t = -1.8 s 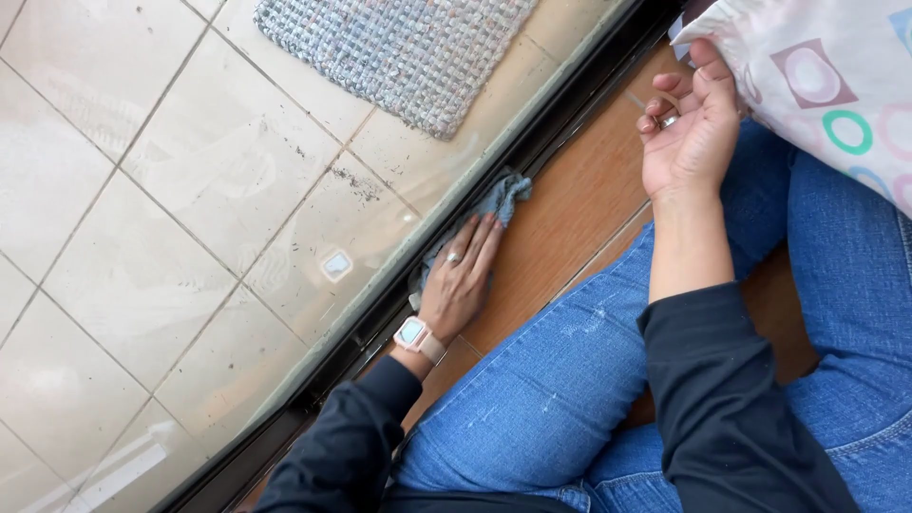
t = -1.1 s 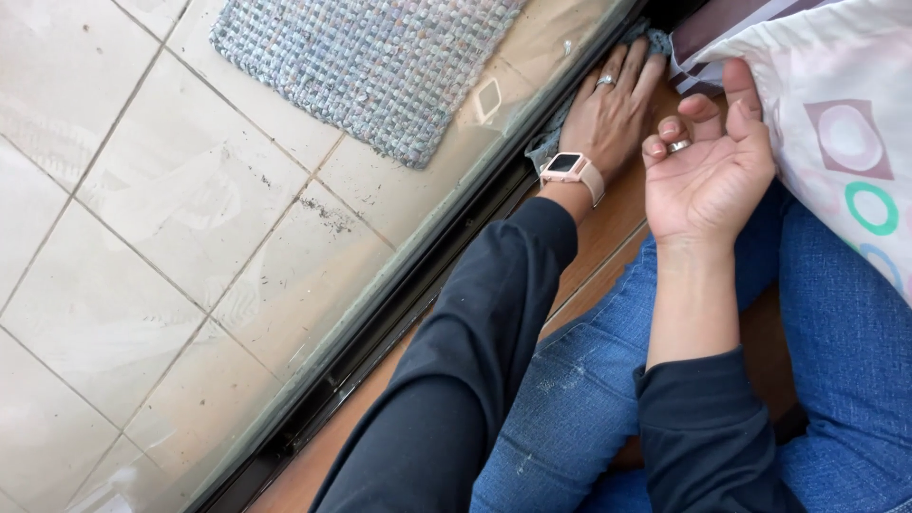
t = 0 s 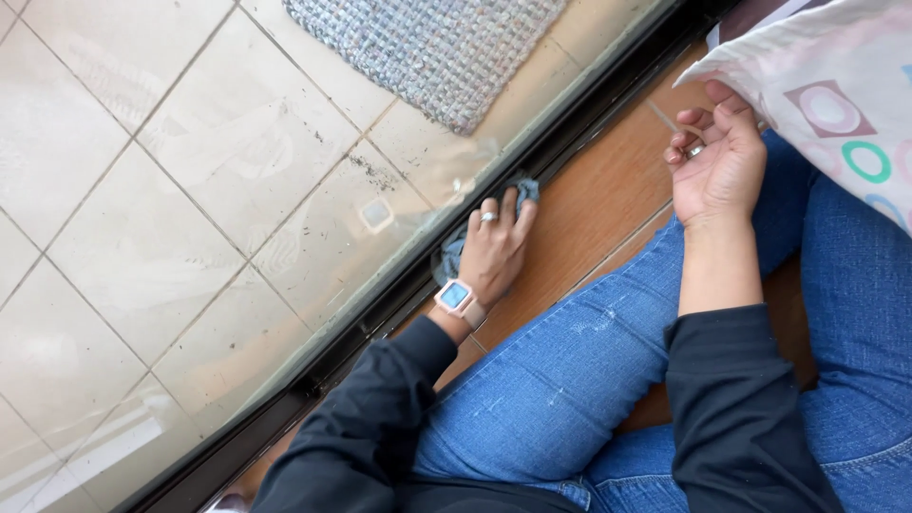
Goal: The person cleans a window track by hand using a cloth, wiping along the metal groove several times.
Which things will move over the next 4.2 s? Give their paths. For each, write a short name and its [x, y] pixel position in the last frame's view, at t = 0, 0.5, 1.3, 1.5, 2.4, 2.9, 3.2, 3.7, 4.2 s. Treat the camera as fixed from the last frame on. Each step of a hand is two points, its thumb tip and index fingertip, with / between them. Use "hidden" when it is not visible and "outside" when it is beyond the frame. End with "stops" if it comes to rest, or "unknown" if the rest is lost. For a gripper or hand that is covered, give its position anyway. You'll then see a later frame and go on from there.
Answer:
blue-gray cleaning cloth: [477, 231] [502, 217] [382, 324] [407, 307] [360, 349] [495, 222] [546, 174] [445, 261] [516, 212]
white curtain with colorful circles: [841, 107] [824, 116] [734, 106] [723, 100] [835, 129] [835, 129] [860, 138] [851, 129] [816, 133]
left hand: [504, 230]/[526, 208] [567, 187]/[591, 156] [419, 300]/[438, 282] [462, 280]/[481, 248] [393, 339]/[407, 311] [563, 189]/[592, 148] [628, 133]/[662, 91] [485, 248]/[488, 233] [603, 162]/[597, 133]
right hand: [719, 110]/[712, 87] [713, 106]/[699, 93] [675, 139]/[665, 122] [671, 138]/[662, 121] [605, 184]/[594, 171] [620, 155]/[606, 142] [681, 141]/[675, 124] [671, 142]/[666, 129] [664, 144]/[657, 131]

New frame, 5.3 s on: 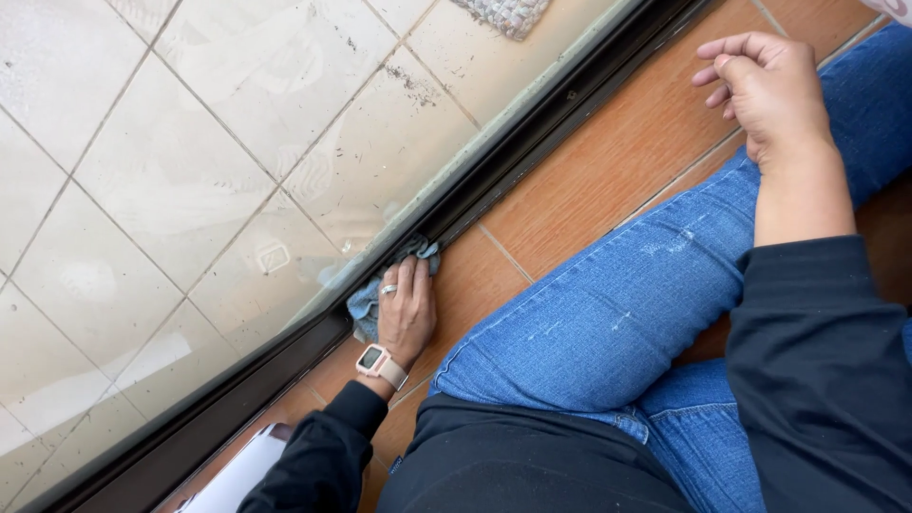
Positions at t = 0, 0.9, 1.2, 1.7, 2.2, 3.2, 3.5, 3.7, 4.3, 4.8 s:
blue-gray cleaning cloth: [382, 289] [477, 199] [383, 292] [370, 349] [371, 313] [368, 319] [454, 246] [538, 165] [470, 238] [649, 57]
white curtain with colorful circles: [895, 9] [895, 9] [895, 9] [895, 9] [895, 9] [895, 9] [895, 9] [895, 9] [895, 9] outside
left hand: [421, 279]/[423, 258] [519, 185]/[530, 152] [418, 264]/[422, 256] [359, 306]/[373, 309] [413, 279]/[417, 279] [402, 296]/[392, 271] [496, 202]/[509, 188] [585, 124]/[597, 121] [500, 235]/[502, 190] [718, 62]/outside
right hand: [724, 65]/[701, 55] [736, 68]/[711, 49] [693, 77]/[679, 67] [679, 102]/[663, 92] [673, 101]/[656, 93] [669, 105]/[653, 94] [665, 105]/[650, 92] [666, 104]/[654, 89] [707, 57]/[692, 34] outside

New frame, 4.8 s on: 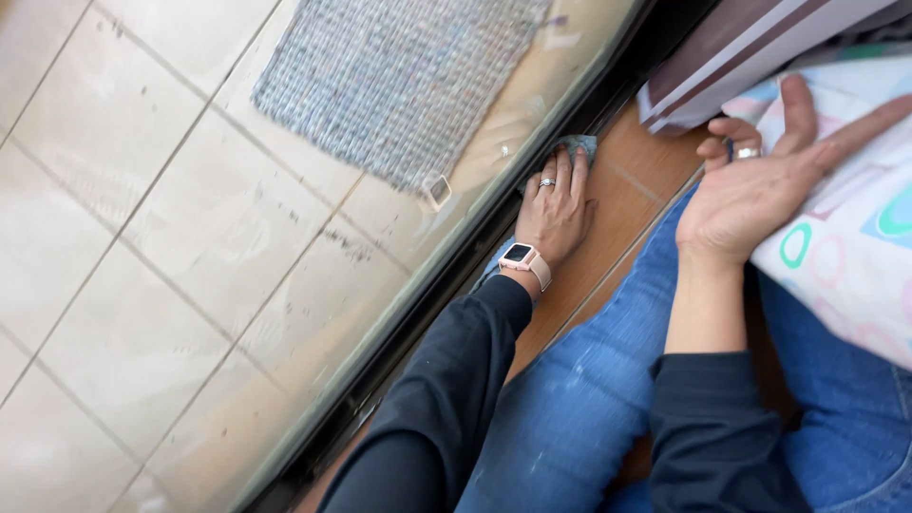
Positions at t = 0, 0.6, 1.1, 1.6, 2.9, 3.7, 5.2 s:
blue-gray cleaning cloth: [539, 204] [575, 156] [531, 218] [587, 169] [582, 183] [503, 286] [478, 309]
white curtain with colorful circles: [848, 214] outside outside outside outside [885, 233] [802, 227]
left hand: [594, 201]/[580, 149] [619, 121]/[624, 79] [559, 189]/[564, 160] [626, 102]/[627, 90] [623, 126]/[637, 75] [495, 270]/[497, 254] [462, 312]/[474, 254]
right hand: [825, 144]/[902, 113] [749, 116]/[854, 101] [751, 139]/[858, 132] [750, 123]/[855, 114] [732, 127]/[828, 105] [699, 138]/[761, 106] [695, 146]/[729, 116]

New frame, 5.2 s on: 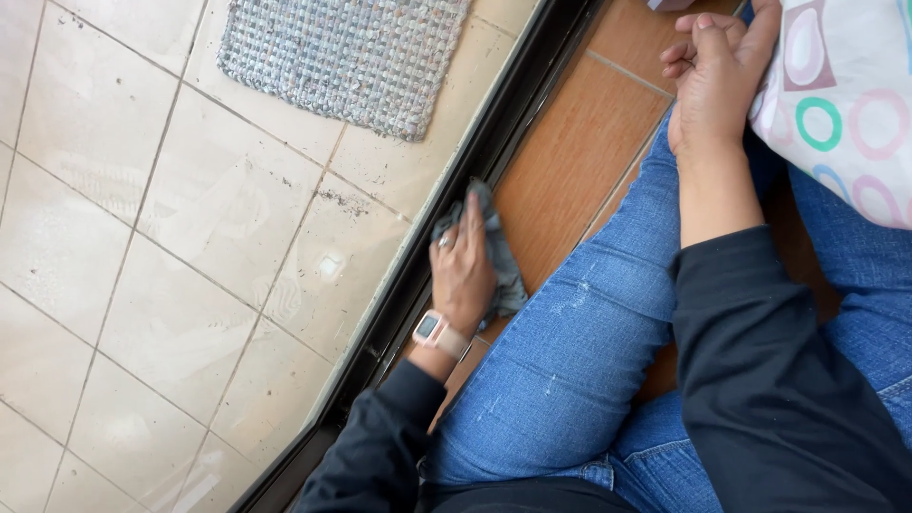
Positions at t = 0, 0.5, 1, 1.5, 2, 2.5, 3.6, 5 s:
blue-gray cleaning cloth: [484, 254] [468, 260] [485, 216] [469, 294] [487, 179] [431, 271] [501, 146] [451, 249]
white curtain with colorful circles: [841, 100] [837, 100] [830, 103] [836, 104] [826, 104] [814, 79] [855, 90] [831, 96]
left hand: [469, 259]/[471, 196] [478, 276]/[490, 214] [523, 188]/[545, 144] [439, 279]/[460, 270] [551, 161]/[547, 94] [509, 244]/[486, 202] [580, 144]/[566, 75] [480, 222]/[497, 183]
right hand: [706, 26]/outside [701, 27]/outside [700, 27]/outside [696, 28]/outside [695, 26]/outside [694, 32]/outside [685, 31]/[700, 26] [684, 27]/[676, 32]

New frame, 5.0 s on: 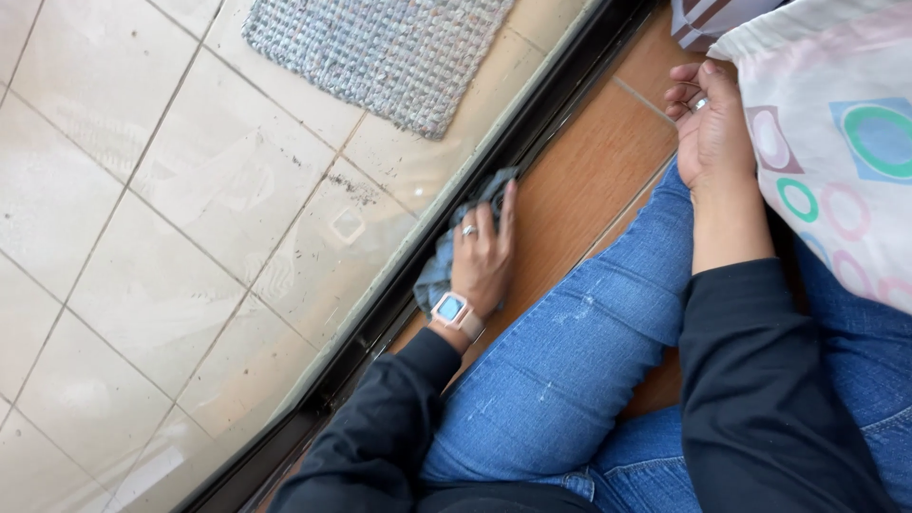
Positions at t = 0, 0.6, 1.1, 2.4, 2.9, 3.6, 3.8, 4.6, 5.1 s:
blue-gray cleaning cloth: [456, 245] [345, 375] [376, 353] [453, 246] [549, 123] [522, 143] [456, 236] [348, 386] [331, 435]
white curtain with colorful circles: [829, 150] [793, 104] [796, 109] [837, 136] [838, 169] [857, 140] [845, 125] [732, 100] [664, 77]
left hand: [488, 223]/[511, 186] [372, 357]/[381, 328] [431, 323]/[431, 282] [497, 233]/[520, 182] [620, 93]/[654, 45] [577, 125]/[601, 71] [505, 215]/[522, 167] [388, 352]/[395, 323] [337, 410]/[343, 364]
right hand: [705, 66]/[697, 70] [713, 82]/[736, 53] [709, 79]/[724, 66] [701, 82]/[686, 84] [688, 79]/[710, 49] [690, 80]/[678, 86] [698, 82]/[685, 87] [631, 141]/[619, 132] [656, 137]/[637, 123]

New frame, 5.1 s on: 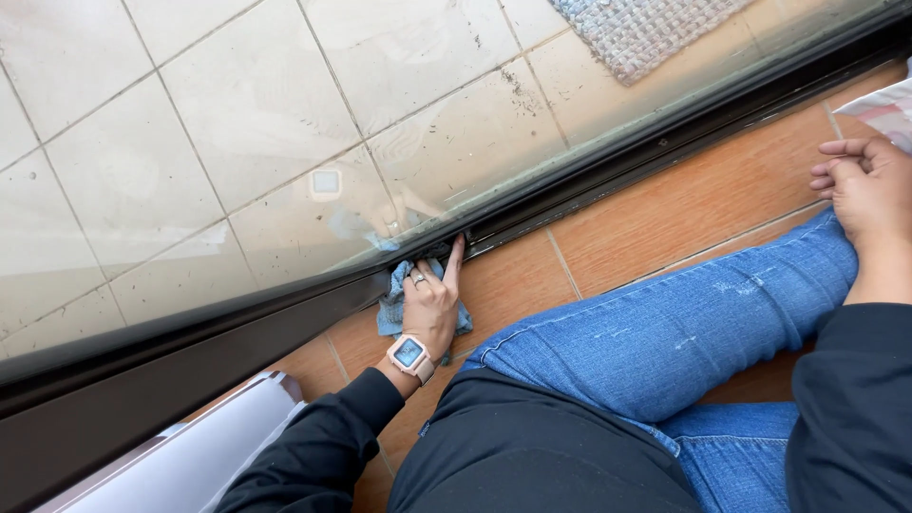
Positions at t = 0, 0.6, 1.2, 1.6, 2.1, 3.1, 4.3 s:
blue-gray cleaning cloth: [416, 299] [433, 284] [548, 217] [504, 259] [661, 164] [693, 227] [790, 155]
white curtain with colorful circles: [884, 114] [879, 106] outside outside outside outside outside
left hand: [429, 280]/[460, 238] [477, 272]/[500, 237] [589, 220]/[624, 192] [511, 255]/[545, 216] [708, 164]/[765, 119] [674, 205]/[750, 175] [689, 193]/[693, 172]
right hand: [838, 167]/[826, 148] [830, 164]/[829, 139] [836, 158]/[841, 131] [832, 157]/[833, 126] [828, 155]/[828, 122] [816, 156]/[814, 129] [904, 134]/outside

